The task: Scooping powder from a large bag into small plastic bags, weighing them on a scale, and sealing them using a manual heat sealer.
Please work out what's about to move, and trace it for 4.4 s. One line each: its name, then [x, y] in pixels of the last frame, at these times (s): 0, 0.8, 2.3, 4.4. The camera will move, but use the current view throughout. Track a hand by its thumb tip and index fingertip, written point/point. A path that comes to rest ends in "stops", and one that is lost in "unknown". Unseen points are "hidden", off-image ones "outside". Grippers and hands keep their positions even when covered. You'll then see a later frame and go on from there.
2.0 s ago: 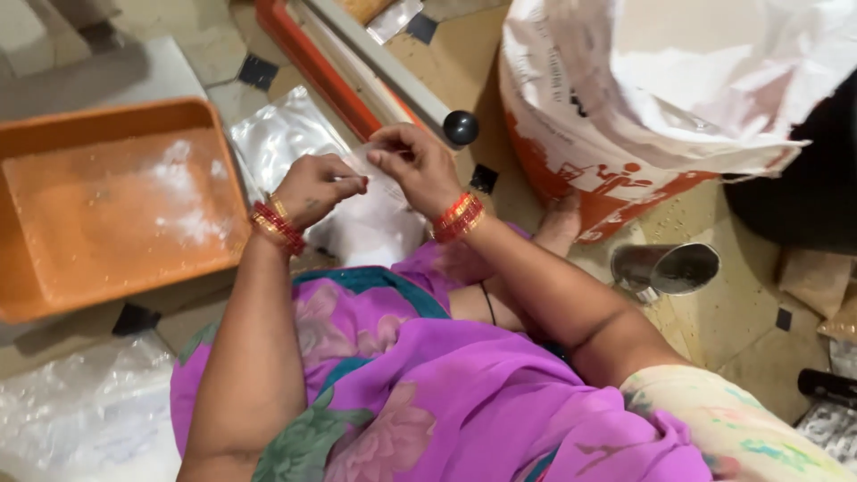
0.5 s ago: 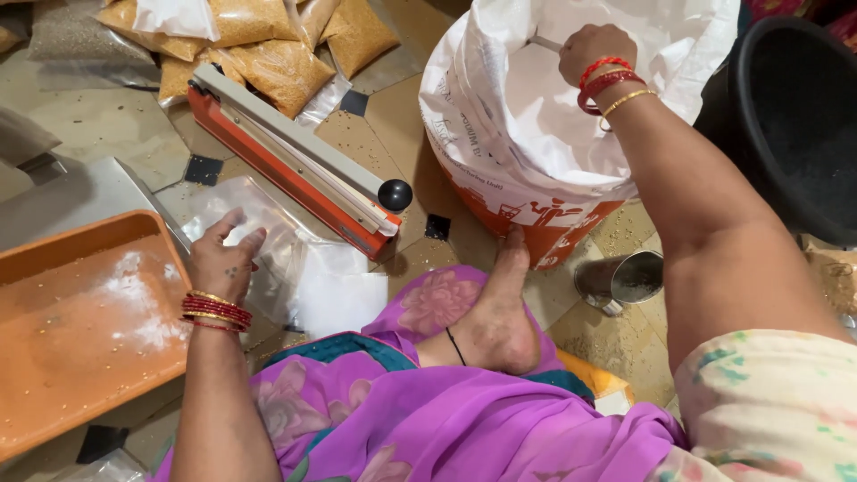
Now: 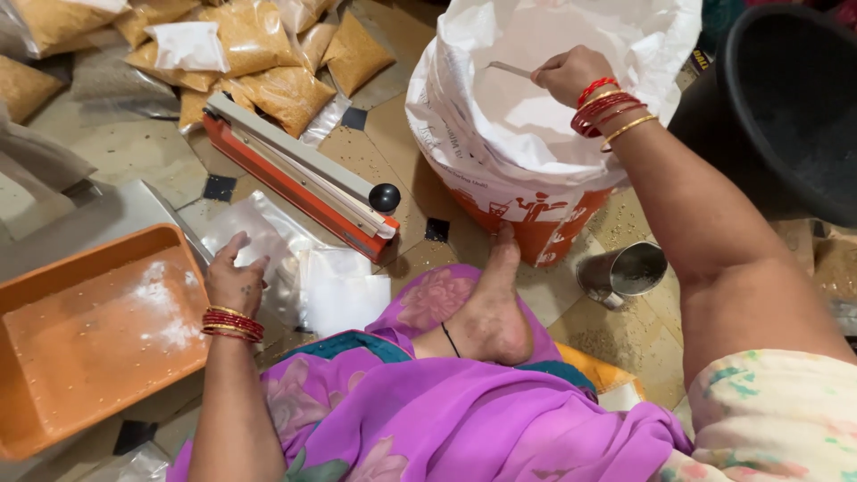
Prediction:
long metal spoon: [514, 70] [592, 72] [526, 98] [511, 92]
small clear plastic bag: [262, 250] [501, 46] [468, 77] [472, 72]
left hand: [267, 257]/[247, 235] [489, 65]/[525, 7] [483, 73]/[471, 41] [478, 70]/[474, 35]
right hand: [536, 76]/[537, 76] [652, 100]/[661, 84] [562, 81]/[567, 76] [545, 80]/[545, 72]

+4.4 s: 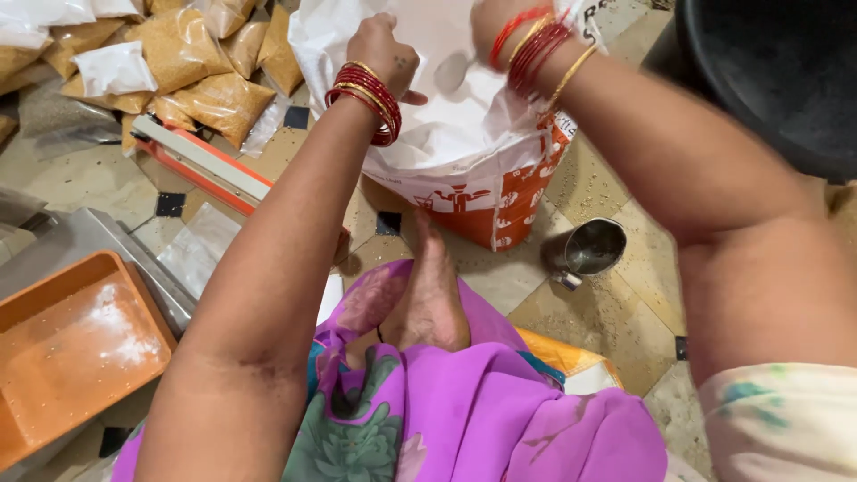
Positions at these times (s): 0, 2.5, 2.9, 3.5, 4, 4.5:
long metal spoon: [458, 68] [464, 56] [497, 3] [527, 2] [558, 2] [532, 42]
small clear plastic bag: [406, 56] [140, 216] [155, 285] [176, 329] stops
left hand: [399, 57]/[395, 18] [127, 226]/[132, 181] [152, 299]/[126, 260] [186, 450]/[201, 453] [226, 463]/outside outside
right hand: [490, 50]/[492, 40] [494, 41]/[500, 38] [545, 8]/[551, 8] unknown

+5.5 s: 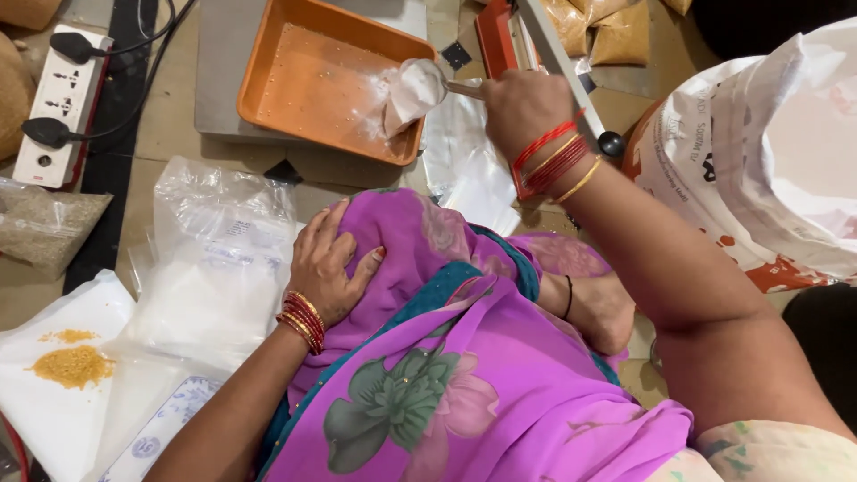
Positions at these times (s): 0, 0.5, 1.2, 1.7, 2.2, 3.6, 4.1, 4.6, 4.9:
long metal spoon: [455, 88] [632, 55] [774, 177] hidden hidden [785, 217] stops
small clear plastic bag: [406, 103] [406, 103] [406, 103] [386, 95] [422, 107] [502, 163] [501, 156] [500, 126] [498, 125]
orange and grey heat sealer: [529, 47] [529, 47] [529, 47] [529, 47] [529, 47] [529, 47] [529, 47] [529, 47] [518, 87]
left hand: [379, 253]/[350, 255] [380, 249]/[353, 244] [423, 268]/[405, 228] [399, 133]/[388, 104] [406, 110]/[407, 114] [497, 133]/[494, 107] [497, 142]/[486, 158] [502, 117]/[490, 126] [505, 116]/[490, 126]
right hand: [498, 106]/[497, 101] [681, 96]/[697, 81] [791, 191]/[808, 181] [594, 303]/[599, 273] [558, 243]/[561, 200] [525, 164]/[539, 161] [528, 152]/[536, 162] [579, 120]/[582, 115] [555, 123]/[557, 110]

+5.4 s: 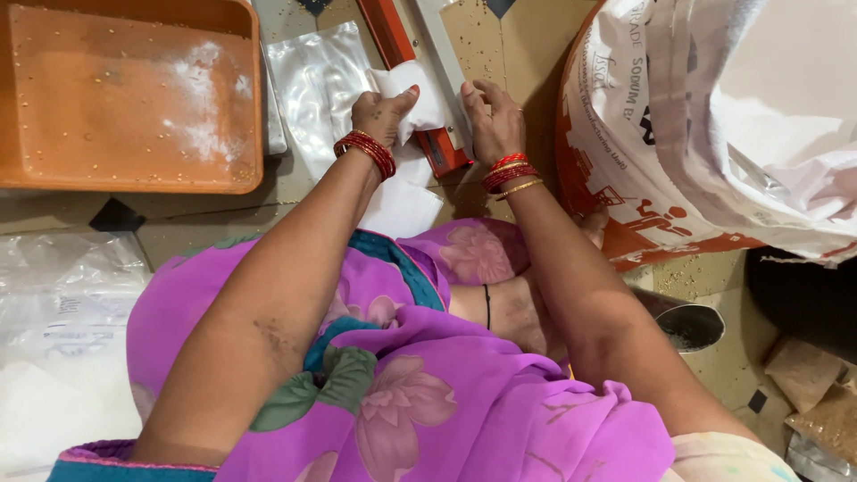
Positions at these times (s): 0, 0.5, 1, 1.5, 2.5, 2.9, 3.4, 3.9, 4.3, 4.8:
small clear plastic bag: [415, 96] [415, 92] [416, 94] [428, 102] [414, 157] [416, 165] [413, 206] hidden hidden hidden
orange and grey heat sealer: [420, 54] [419, 53] [416, 49] [439, 67] stops
left hand: [415, 85]/[400, 96] [422, 95]/[403, 92] [424, 94]/[404, 91] [417, 74]/[407, 91] [414, 172]/[408, 151] [415, 176]/[408, 156] [382, 106]/[347, 74] [307, 59]/[296, 51] [317, 62]/[304, 52] [343, 78]/[332, 68]
right hand: [465, 87]/[478, 81] [473, 81]/[478, 86] [475, 81]/[479, 87] [528, 111]/[512, 112] [429, 169]/[428, 147] [419, 185]/[416, 160] [417, 195]/[416, 181] [438, 43]/[428, 23] [412, 229]/[418, 176] [419, 189]/[416, 181]

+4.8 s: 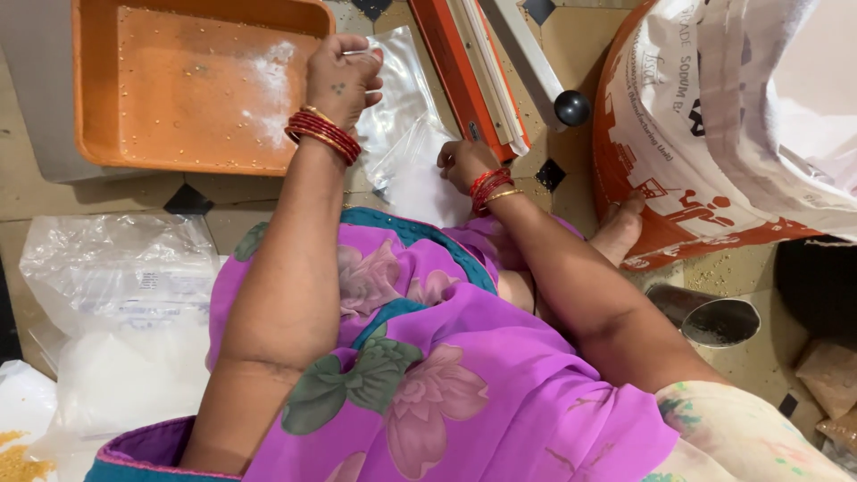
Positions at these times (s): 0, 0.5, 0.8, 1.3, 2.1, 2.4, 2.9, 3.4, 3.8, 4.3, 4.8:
long metal spoon: [801, 167] [801, 167] [801, 167] [801, 167] [801, 167] [801, 167] [801, 167] [784, 141] [772, 121] [758, 99] [757, 87]
small clear plastic bag: [428, 174] [426, 149] [429, 151] [433, 156] [438, 136] [449, 145] [445, 108] [398, 102] [426, 112] [424, 89] [417, 96]
left hand: [381, 55]/[369, 45] [412, 123]/[407, 125] [413, 122]/[405, 129] [431, 124]/[424, 112] [432, 123]/[417, 131] [449, 127]/[412, 132] [444, 107]/[407, 120] [394, 91]/[393, 76] [419, 116]/[426, 105] [410, 113]/[432, 73] [405, 119]/[425, 59]
right hand: [446, 175]/[443, 167] [440, 130]/[443, 117] [449, 111]/[452, 108] [452, 103]/[451, 120] [479, 77]/[473, 99] [480, 72]/[472, 100] [461, 96]/[457, 103] [466, 125]/[466, 121] outside [783, 137]/[782, 140] [759, 103]/[763, 114]

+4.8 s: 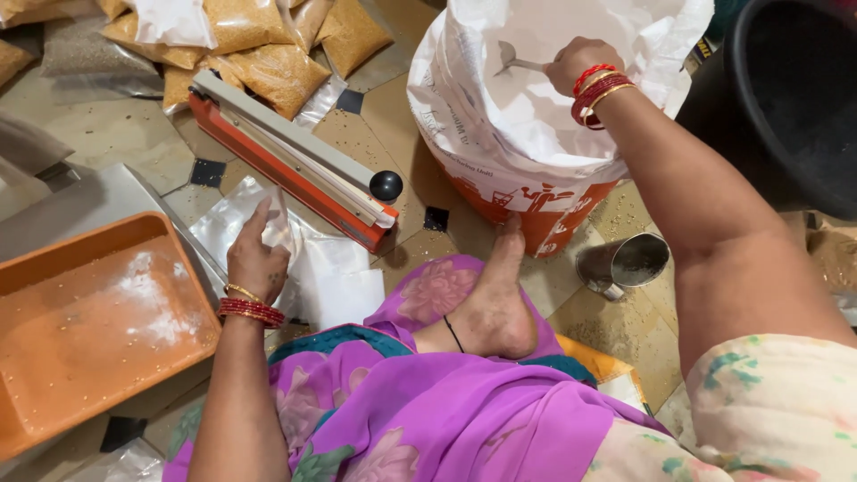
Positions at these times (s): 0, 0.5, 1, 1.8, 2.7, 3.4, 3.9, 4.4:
long metal spoon: [530, 63] [494, 69] [528, 43] [616, 99] [565, 79] [507, 107] [526, 73] [591, 48]
small clear plastic bag: [277, 225] [277, 222] [338, 149] hidden hidden hidden hidden hidden
left hand: [277, 248]/[265, 196] [278, 245]/[265, 203] [347, 183]/[330, 123] [493, 84]/[503, 75] [482, 78]/[474, 65] stops
right hand: [548, 67]/[561, 71] [509, 73]/[516, 85] [554, 66]/[561, 52] [685, 124]/[688, 101] [604, 86]/[612, 74] [525, 115]/[538, 111] [551, 83]/[554, 78] [651, 62]/[647, 51]

